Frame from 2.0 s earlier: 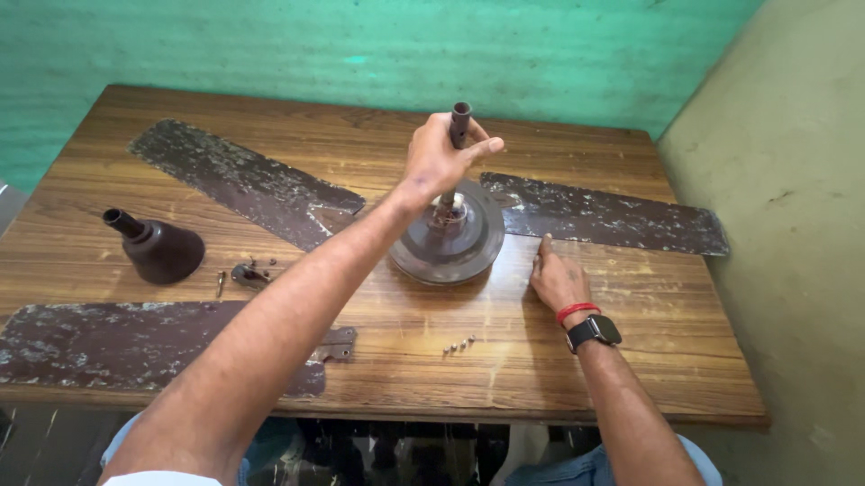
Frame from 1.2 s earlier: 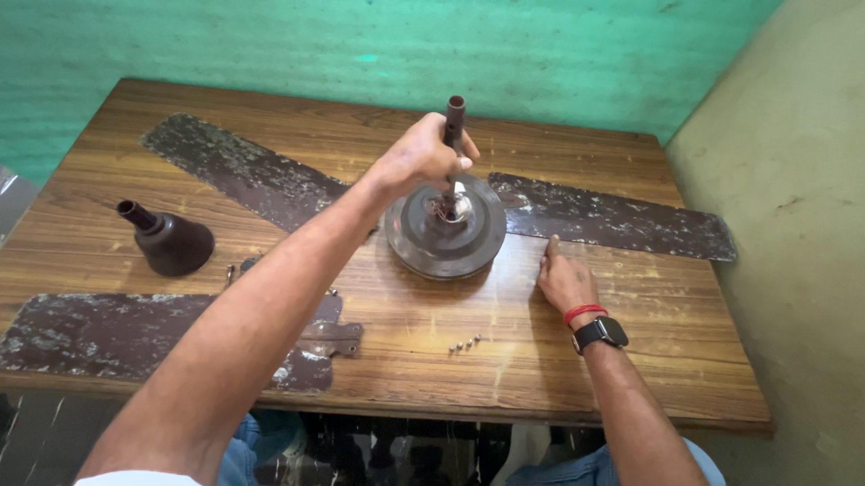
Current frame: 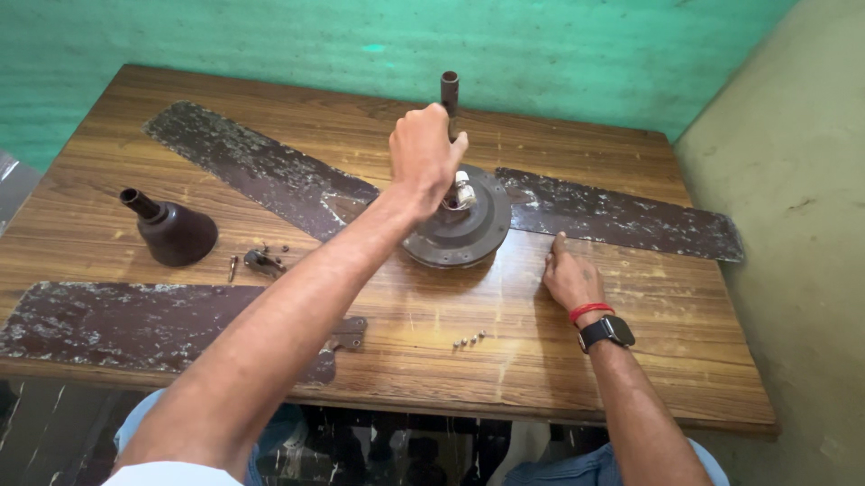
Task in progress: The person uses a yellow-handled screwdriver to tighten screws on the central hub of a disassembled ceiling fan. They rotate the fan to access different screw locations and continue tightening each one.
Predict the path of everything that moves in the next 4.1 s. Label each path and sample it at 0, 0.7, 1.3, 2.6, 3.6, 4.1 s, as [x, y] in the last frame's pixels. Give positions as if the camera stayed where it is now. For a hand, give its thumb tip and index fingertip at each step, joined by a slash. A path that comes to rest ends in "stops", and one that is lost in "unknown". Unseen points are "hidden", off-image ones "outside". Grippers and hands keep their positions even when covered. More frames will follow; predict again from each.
left hand: [466, 133]/[444, 137] [460, 141]/[440, 123] [482, 120]/[445, 113] [454, 114]/[450, 72] [476, 124]/[446, 97] [446, 116]/[444, 83]

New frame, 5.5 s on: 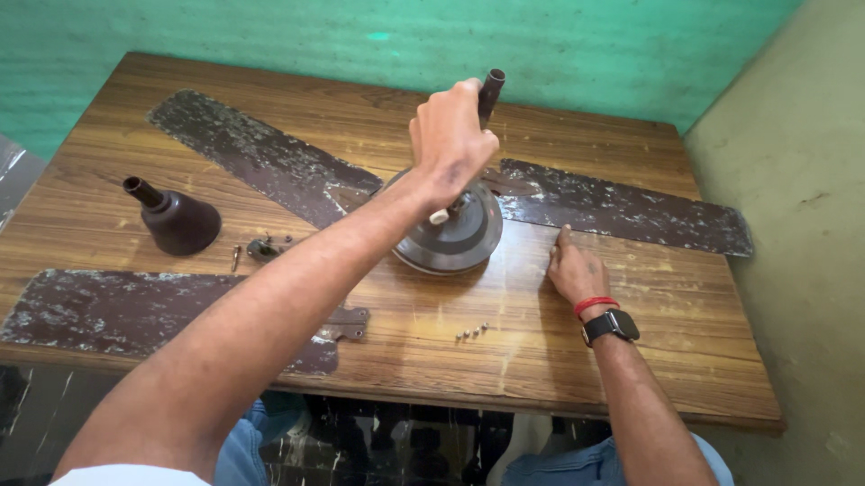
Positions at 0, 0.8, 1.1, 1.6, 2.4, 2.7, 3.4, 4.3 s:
ceiling fan motor hub with downrod: [446, 219] [444, 217] [443, 219] [443, 218] [445, 223] [448, 219] [431, 203] [417, 217]
worn brown fan blade: [623, 211] [623, 211] [623, 211] [623, 211] [623, 211] [624, 214] [612, 211] [585, 237]
left hand: [477, 129]/[479, 103] [471, 135]/[481, 115] [465, 147]/[482, 125] [470, 155]/[484, 132] [461, 167]/[455, 141] [446, 189]/[443, 161] [463, 233]/[445, 156] [443, 235]/[436, 178]
right hand: [555, 248]/[564, 225] [555, 249]/[565, 227] [553, 249]/[566, 227] [553, 250]/[559, 222] [546, 248]/[558, 242] [544, 231]/[545, 225] [508, 195]/[514, 169] [490, 256]/[497, 220]

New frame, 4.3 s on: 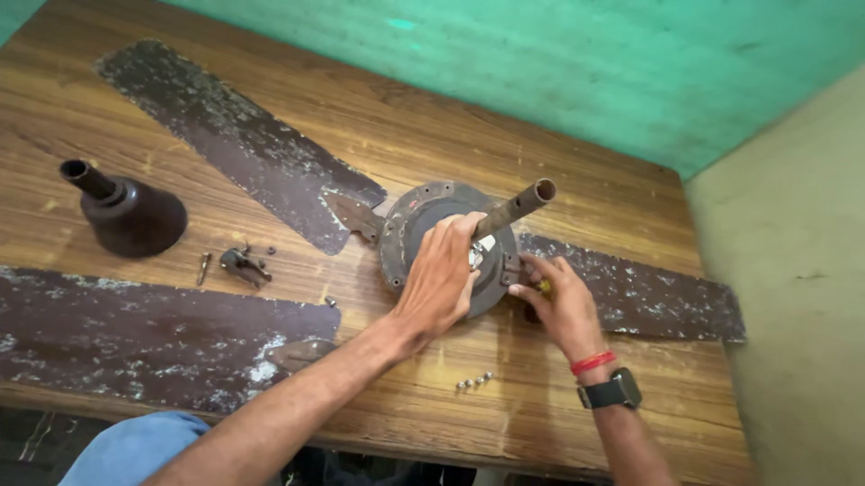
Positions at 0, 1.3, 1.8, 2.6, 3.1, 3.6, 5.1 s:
ceiling fan motor hub with downrod: [450, 247] [435, 243] [433, 245] [437, 241] stops
worn brown fan blade: [624, 294] [621, 284] [622, 282] [625, 307] [626, 312] [630, 320] [628, 326]
yellow-handled screwdriver: [542, 285] [527, 286] [528, 292] stops
left hand: [474, 269]/[483, 212] [467, 310]/[475, 282] [473, 318]/[484, 276] [467, 321]/[484, 281] stops

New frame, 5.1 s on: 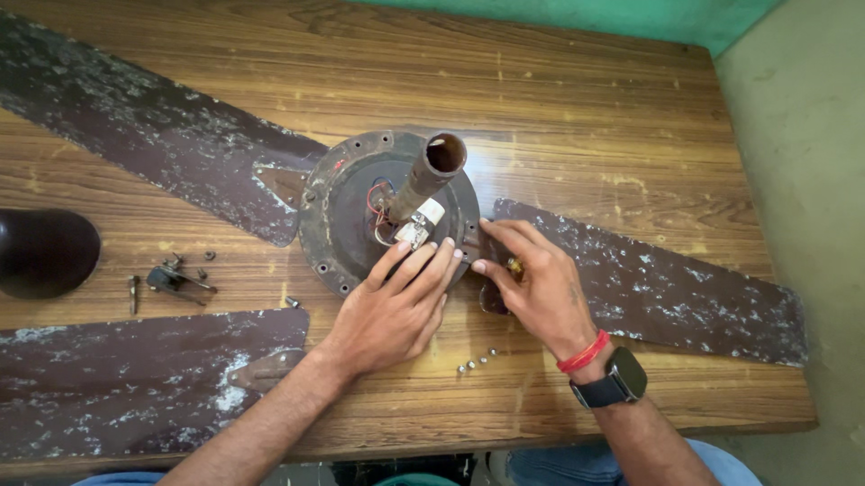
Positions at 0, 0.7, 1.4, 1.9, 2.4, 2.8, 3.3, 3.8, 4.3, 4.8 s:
yellow-handled screwdriver: [514, 266] [514, 267] [515, 265] [517, 267] [518, 265] [519, 263] [521, 264] [517, 300] [512, 336] [541, 295]
small silver screw: [492, 351] [492, 351] [492, 351] [492, 351] [492, 351] [492, 351] [492, 351] [492, 351] [490, 330] [489, 309]
right hand: [478, 268]/[483, 221] [478, 266]/[485, 222] [475, 264]/[484, 220] [473, 267]/[481, 221] [474, 268]/[485, 222] [477, 269]/[485, 224] [478, 270]/[486, 224] [514, 344]/[498, 325] [505, 358]/[489, 346] [502, 318]/[492, 305]

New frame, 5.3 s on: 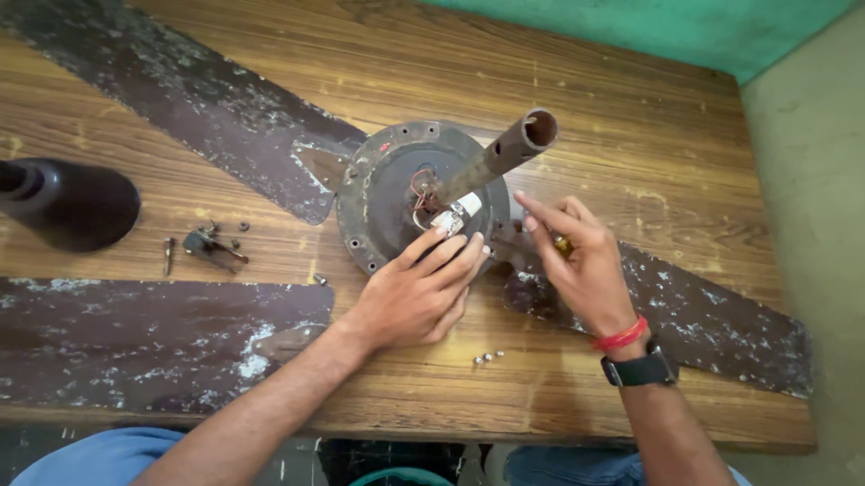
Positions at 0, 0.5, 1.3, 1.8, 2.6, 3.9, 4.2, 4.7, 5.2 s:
yellow-handled screwdriver: [561, 244] [551, 248] [550, 250] [550, 249] [548, 250] [570, 225] [563, 224] [545, 217] [535, 222]
small silver screw: [506, 267] [501, 227] [498, 231] [498, 230] stops
right hand: [529, 223]/[519, 190] [509, 236]/[514, 222] [510, 237]/[514, 224] [511, 237]/[513, 223] [506, 234]/[512, 222] [585, 213]/[603, 172] [587, 207]/[590, 179] [550, 220]/[577, 186] [536, 226]/[560, 199]

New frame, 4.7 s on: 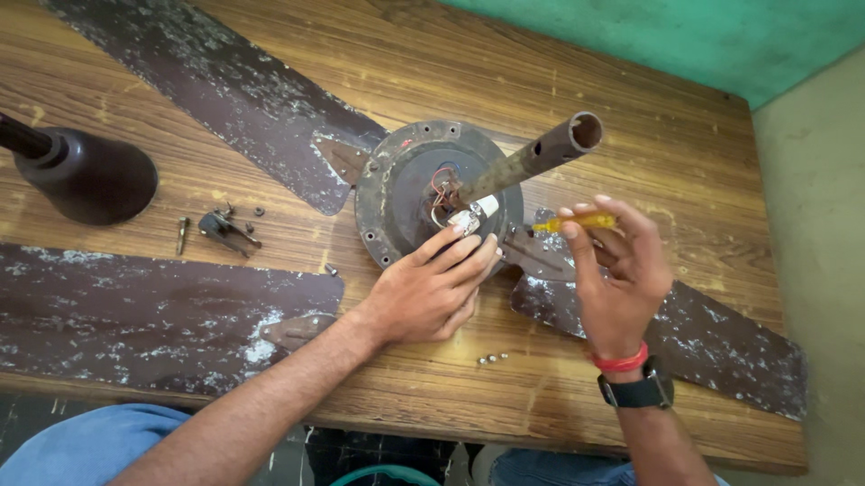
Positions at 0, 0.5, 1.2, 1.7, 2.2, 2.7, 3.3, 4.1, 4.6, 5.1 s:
yellow-handled screwdriver: [565, 224] [555, 228] [551, 228] [546, 226] stops
right hand: [570, 227]/[601, 195] [555, 232]/[583, 207] [550, 235]/[575, 210] [555, 233]/[579, 205] [554, 232]/[576, 208] [561, 233]/[581, 215] [555, 237]/[583, 216] [556, 236]/[581, 216] [562, 231]/[577, 225] [567, 231]/[579, 226]

